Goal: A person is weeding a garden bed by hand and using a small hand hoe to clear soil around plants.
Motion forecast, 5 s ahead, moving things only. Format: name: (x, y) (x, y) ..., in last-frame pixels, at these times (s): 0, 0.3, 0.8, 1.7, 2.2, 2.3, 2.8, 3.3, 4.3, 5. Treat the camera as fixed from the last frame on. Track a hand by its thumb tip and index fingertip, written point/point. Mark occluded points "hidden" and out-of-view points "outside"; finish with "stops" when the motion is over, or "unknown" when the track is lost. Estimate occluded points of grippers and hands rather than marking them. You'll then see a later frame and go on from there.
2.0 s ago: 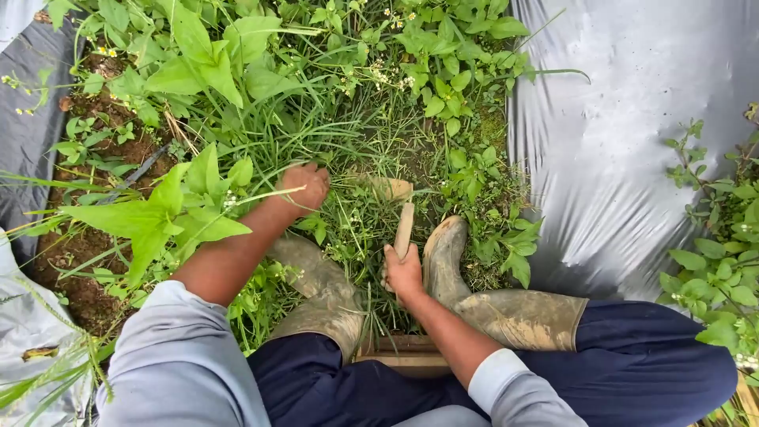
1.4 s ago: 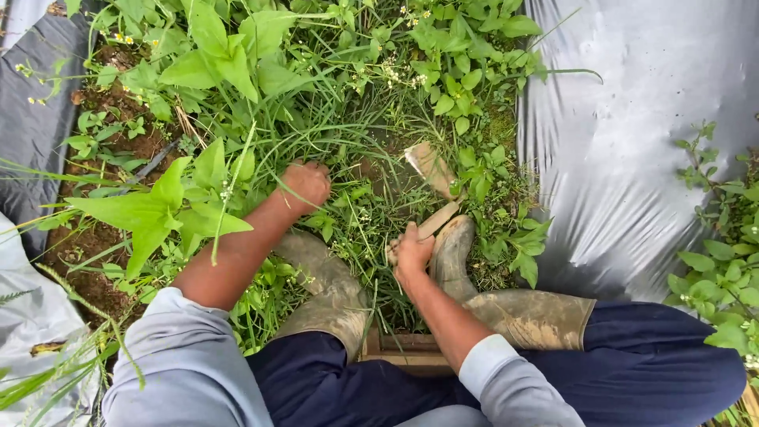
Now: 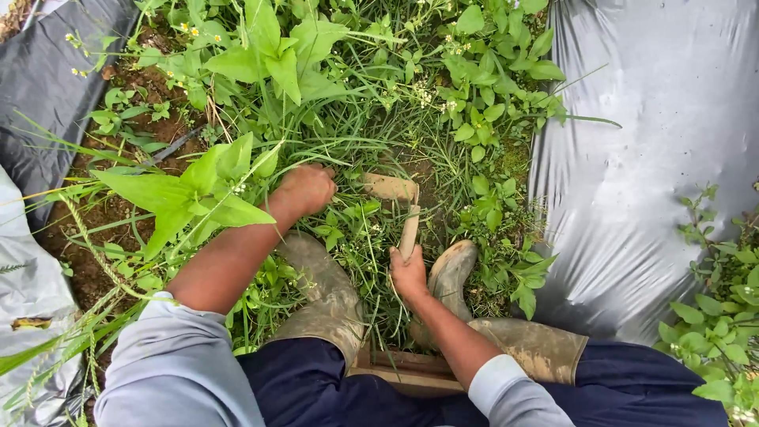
small hand hoe with wooden handle: (409, 209) (424, 194) (409, 209) (406, 165) (409, 170) (418, 192) (411, 202) (386, 210) (412, 190) (376, 193)
left hand: (329, 192)/(320, 194) (325, 196)/(316, 198) (325, 183)/(316, 192) (324, 179)/(321, 181) (321, 176)/(319, 179) (318, 180)/(317, 183) (310, 185)/(310, 188) (349, 193)/(383, 177) (325, 190)/(316, 193) (320, 193)/(318, 191)
right hand: (394, 248)/(401, 253) (398, 220)/(402, 226) (395, 249)/(400, 252) (385, 193)/(390, 194) (385, 206)/(390, 207) (399, 229)/(403, 234) (391, 237)/(397, 241) (363, 250)/(373, 252) (401, 231)/(408, 233) (367, 236)/(373, 235)

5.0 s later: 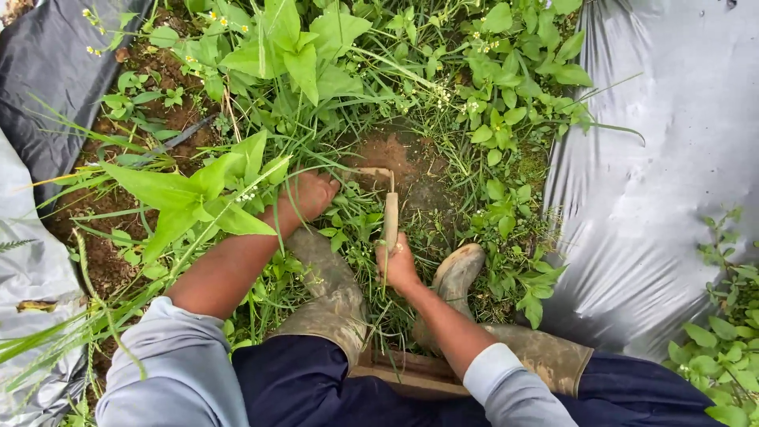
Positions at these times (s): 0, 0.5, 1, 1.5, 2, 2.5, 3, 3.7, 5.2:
small hand hoe with wooden handle: (389, 199) (399, 190) (412, 170) (370, 188) (374, 189) (391, 167) (373, 171) (354, 151) (347, 145)
bunch of grass and weeds: (318, 173) (316, 174) (315, 174) (308, 181) (304, 184) (305, 185) (301, 170) (271, 177) (266, 188)
left hand: (331, 194)/(330, 192) (330, 198)/(329, 196) (330, 201)/(331, 195) (330, 205)/(328, 191) (328, 209)/(325, 190) (329, 211)/(329, 184) (328, 196)/(325, 156) (304, 204)/(282, 172) (305, 208)/(284, 180)
right hand: (378, 242)/(384, 242) (392, 236)/(398, 235) (385, 202)/(392, 206) (362, 233)/(372, 233) (370, 237)/(376, 234) (371, 204)/(378, 206) (367, 220)/(372, 216) (341, 196)/(344, 194) (347, 187)/(352, 189)

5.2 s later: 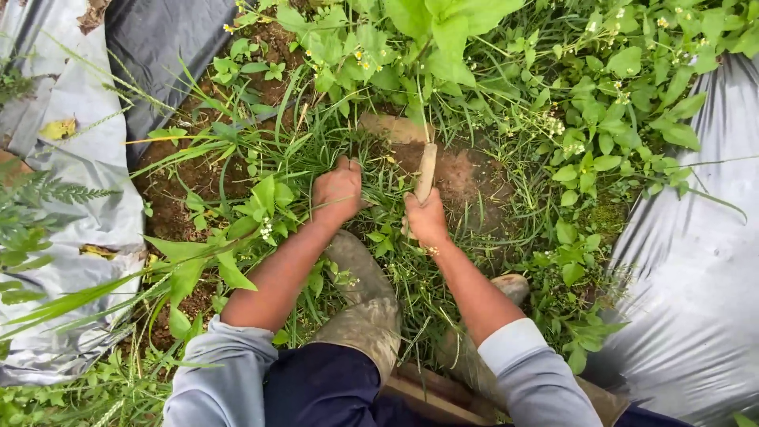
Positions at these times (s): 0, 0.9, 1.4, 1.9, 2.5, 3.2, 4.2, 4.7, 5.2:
small hand hoe with wooden handle: (421, 152) (445, 178) (448, 169) (423, 178) (443, 162) (424, 173) (388, 196) (430, 156) (390, 185)
bunch of grass and weeds: (332, 178) (335, 183) (336, 188) (334, 193) (333, 206) (332, 224) (323, 216) (329, 225) (329, 228)
left hand: (365, 206)/(351, 174) (367, 215)/(357, 174) (364, 211)/(355, 184) (352, 212)/(356, 192) (347, 223)/(348, 215) (342, 227)/(347, 219) (380, 230)/(342, 165) (344, 217)/(336, 197) (347, 208)/(344, 210)
right hand: (411, 194)/(414, 196) (426, 222)/(429, 218) (418, 209)/(421, 204) (411, 226)/(413, 221) (415, 200)/(418, 202) (409, 218)/(413, 215) (374, 250)/(390, 243) (401, 205)/(407, 202) (390, 235)/(394, 229)

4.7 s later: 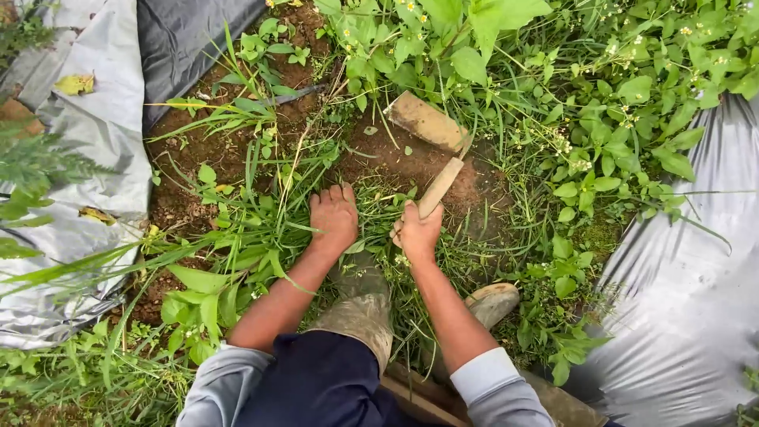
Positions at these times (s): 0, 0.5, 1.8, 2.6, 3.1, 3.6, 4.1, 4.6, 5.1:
small hand hoe with wooden handle: (444, 158) (401, 183) (449, 218) (456, 241) (473, 251) (453, 274) (475, 261) (441, 247) (436, 239)
bunch of grass and weeds: (334, 216) (335, 219) (358, 251) (365, 258) (367, 259) (366, 256) (370, 258) (364, 254) (352, 255)
left hand: (350, 210)/(344, 189) (354, 201)/(351, 203) (387, 255)/(385, 257) (390, 266)/(393, 269) (393, 267)/(397, 272) (395, 267)/(398, 269) (398, 260)/(414, 256) (394, 256)/(394, 254) (385, 253)/(388, 251)
right hand: (410, 203)/(416, 201) (395, 232)/(399, 226) (436, 269)/(441, 262) (438, 293)/(443, 287) (448, 300)/(454, 292) (431, 322)/(438, 320) (455, 317)/(468, 314) (424, 300)/(432, 295) (424, 294)/(429, 292)

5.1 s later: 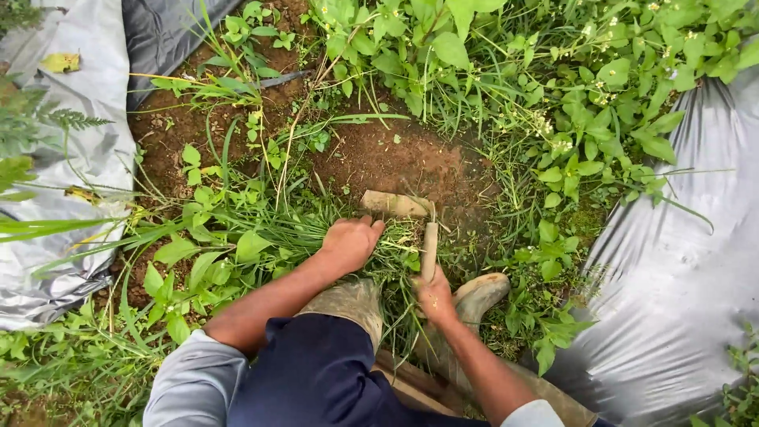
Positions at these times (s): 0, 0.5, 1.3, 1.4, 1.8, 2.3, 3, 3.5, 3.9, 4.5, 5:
small hand hoe with wooden handle: (422, 224) (398, 196) (480, 194) (472, 176) (411, 159) (408, 166) stops
bunch of grass and weeds: (339, 240) (328, 247) (328, 232) (315, 215) (314, 163) (309, 176) (296, 179) (307, 160) (318, 151) (297, 183) (299, 125)
left hand: (371, 237)/(375, 236) (354, 243)/(366, 237) (349, 229)/(358, 230) (335, 209)/(341, 209) (324, 153)/(334, 135) (322, 168)/(319, 170) (316, 166)/(314, 165) (326, 133)/(320, 136) (339, 141)/(333, 142) (281, 177)/(286, 179) (272, 135)/(285, 128)
right hand: (411, 278)/(417, 277) (410, 249)/(412, 240) (471, 254)/(480, 251) (450, 234)/(456, 226) (383, 204)/(389, 202) (387, 213)/(397, 210) (388, 216)/(395, 214) (389, 216)/(394, 215) (388, 216)/(391, 214) (388, 217)/(390, 215) (388, 218)/(389, 221)

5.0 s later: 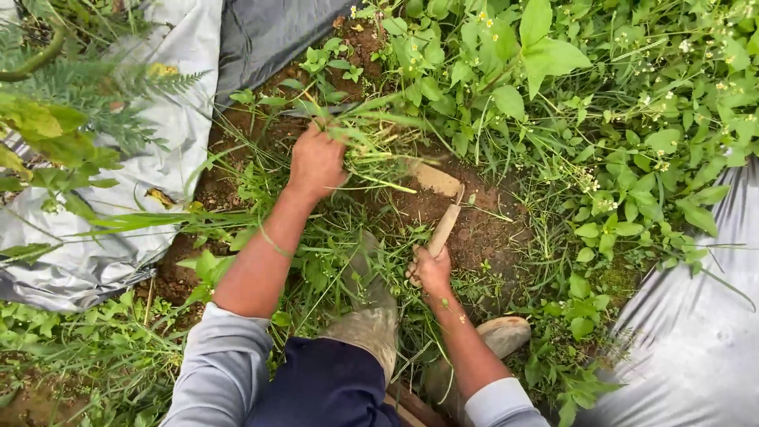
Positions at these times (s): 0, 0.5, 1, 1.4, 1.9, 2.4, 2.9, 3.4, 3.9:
small hand hoe with wooden handle: (446, 205) (447, 206) (449, 210) (427, 173) (405, 154) (407, 159) (465, 165) (385, 168) (425, 166)
bunch of grass and weeds: (356, 149) (356, 148) (355, 147) (351, 208) (343, 202) (343, 204) (339, 200) (343, 205) (329, 199)
left hand: (330, 155)/(342, 151) (335, 168)/(340, 159) (340, 150)/(342, 150) (342, 196)/(350, 182) (342, 210)/(334, 171) (341, 199)/(340, 190) (341, 191)/(340, 189) (343, 195)/(339, 194) (332, 190)/(324, 186)
right hand: (421, 247)/(421, 250) (425, 248)/(426, 256) (425, 255)/(430, 253) (398, 230)/(407, 223) (384, 227)/(402, 201) (401, 219)/(403, 208) (395, 214)/(412, 208) (377, 240)/(381, 222) (382, 227)/(401, 215)

